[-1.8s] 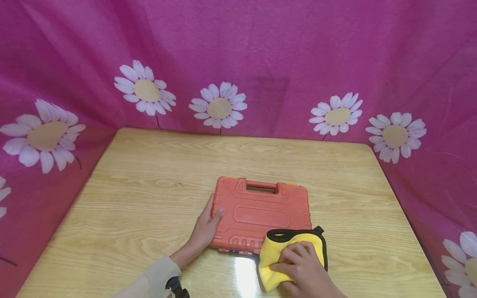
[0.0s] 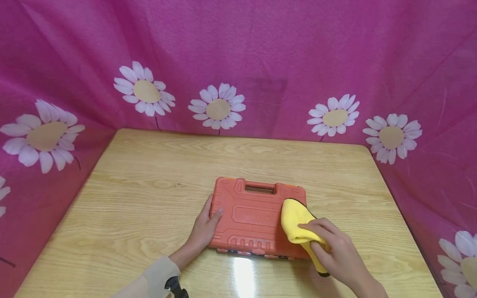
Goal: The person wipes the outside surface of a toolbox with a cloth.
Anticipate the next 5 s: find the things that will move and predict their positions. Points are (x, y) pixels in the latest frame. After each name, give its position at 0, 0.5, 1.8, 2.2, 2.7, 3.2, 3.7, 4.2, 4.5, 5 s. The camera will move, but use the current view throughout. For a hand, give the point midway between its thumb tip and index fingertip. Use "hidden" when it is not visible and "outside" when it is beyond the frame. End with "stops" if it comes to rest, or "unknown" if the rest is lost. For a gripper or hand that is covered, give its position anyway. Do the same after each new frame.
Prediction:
yellow cloth with black trim: (303, 229) (292, 214) (271, 208) (261, 215) (260, 214) (250, 204) (232, 186) (203, 172) (190, 164) (211, 171)
left hand: (221, 198) (221, 198) (244, 197) (256, 206) (248, 205) (237, 195) (223, 181) (198, 166) (191, 161) (214, 176)
right hand: (307, 230) (303, 208) (283, 198) (270, 207) (274, 203) (295, 201) (302, 206) unknown

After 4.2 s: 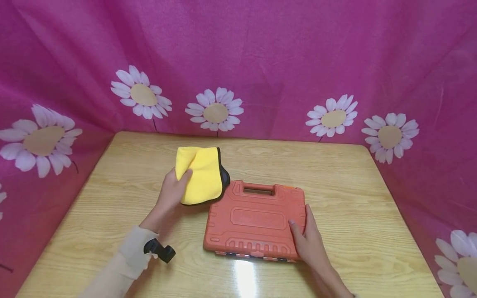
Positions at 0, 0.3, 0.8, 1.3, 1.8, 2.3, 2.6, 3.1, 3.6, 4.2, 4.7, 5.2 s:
yellow cloth with black trim: (200, 175) (187, 167) (209, 174) (214, 178) (212, 183) (208, 190) (205, 198) (202, 207) (198, 218) (194, 222) (194, 212) (199, 200)
left hand: (196, 168) (189, 163) (212, 178) (217, 184) (217, 189) (217, 200) (215, 207) (213, 216) (206, 225) (204, 222) (205, 210) (206, 199)

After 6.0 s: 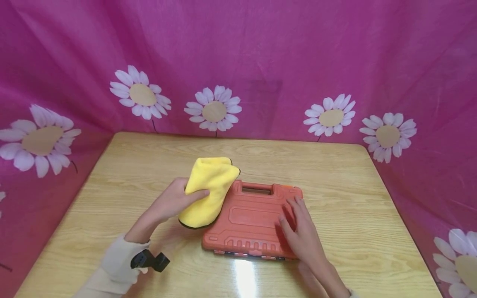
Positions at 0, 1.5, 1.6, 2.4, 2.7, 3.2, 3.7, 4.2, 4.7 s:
yellow cloth with black trim: (209, 190) (253, 214) (254, 214) (283, 210) (293, 208) (326, 200) (343, 200) (342, 204) (328, 214)
left hand: (213, 192) (257, 207) (258, 207) (262, 205) (263, 203) (258, 202) (258, 199) (262, 199) (264, 189)
right hand: (284, 204) (264, 206) (266, 206) (303, 204) (315, 202) (344, 200) (360, 199) (357, 204) (337, 221)

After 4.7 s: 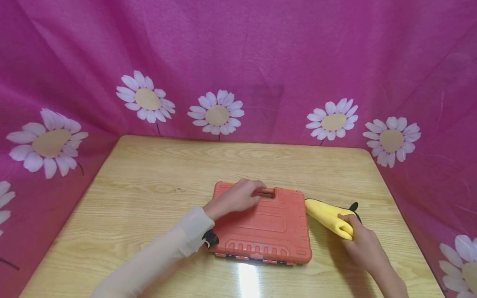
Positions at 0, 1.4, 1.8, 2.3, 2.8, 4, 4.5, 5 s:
red and black plastic toolbox: (259, 223) (257, 226) (255, 223) (252, 203) (250, 190) (255, 175) (254, 178) (254, 182)
left hand: (266, 192) (255, 192) (254, 190) (252, 168) (254, 156) (263, 158) (263, 165) (262, 176)
right hand: (340, 225) (328, 231) stops

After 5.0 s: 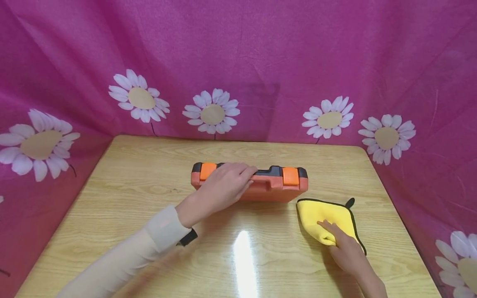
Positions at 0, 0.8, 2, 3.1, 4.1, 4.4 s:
red and black plastic toolbox: (250, 182) (251, 202) (252, 209) stops
left hand: (258, 176) (260, 213) (260, 236) (263, 235) (217, 188) (216, 188)

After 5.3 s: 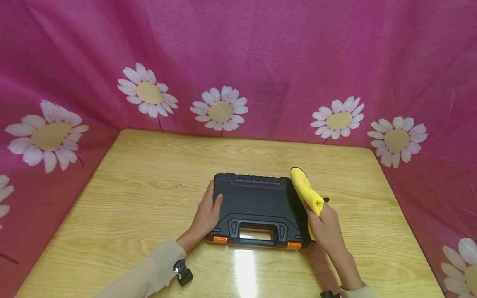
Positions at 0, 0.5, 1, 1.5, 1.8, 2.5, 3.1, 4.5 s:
yellow cloth with black trim: (308, 197) (296, 185) (265, 181) (254, 180) (245, 182) (237, 187) (247, 187) (290, 193)
right hand: (305, 200) (287, 187) (259, 180) (244, 179) (232, 180) (219, 191) (229, 192) (269, 194)

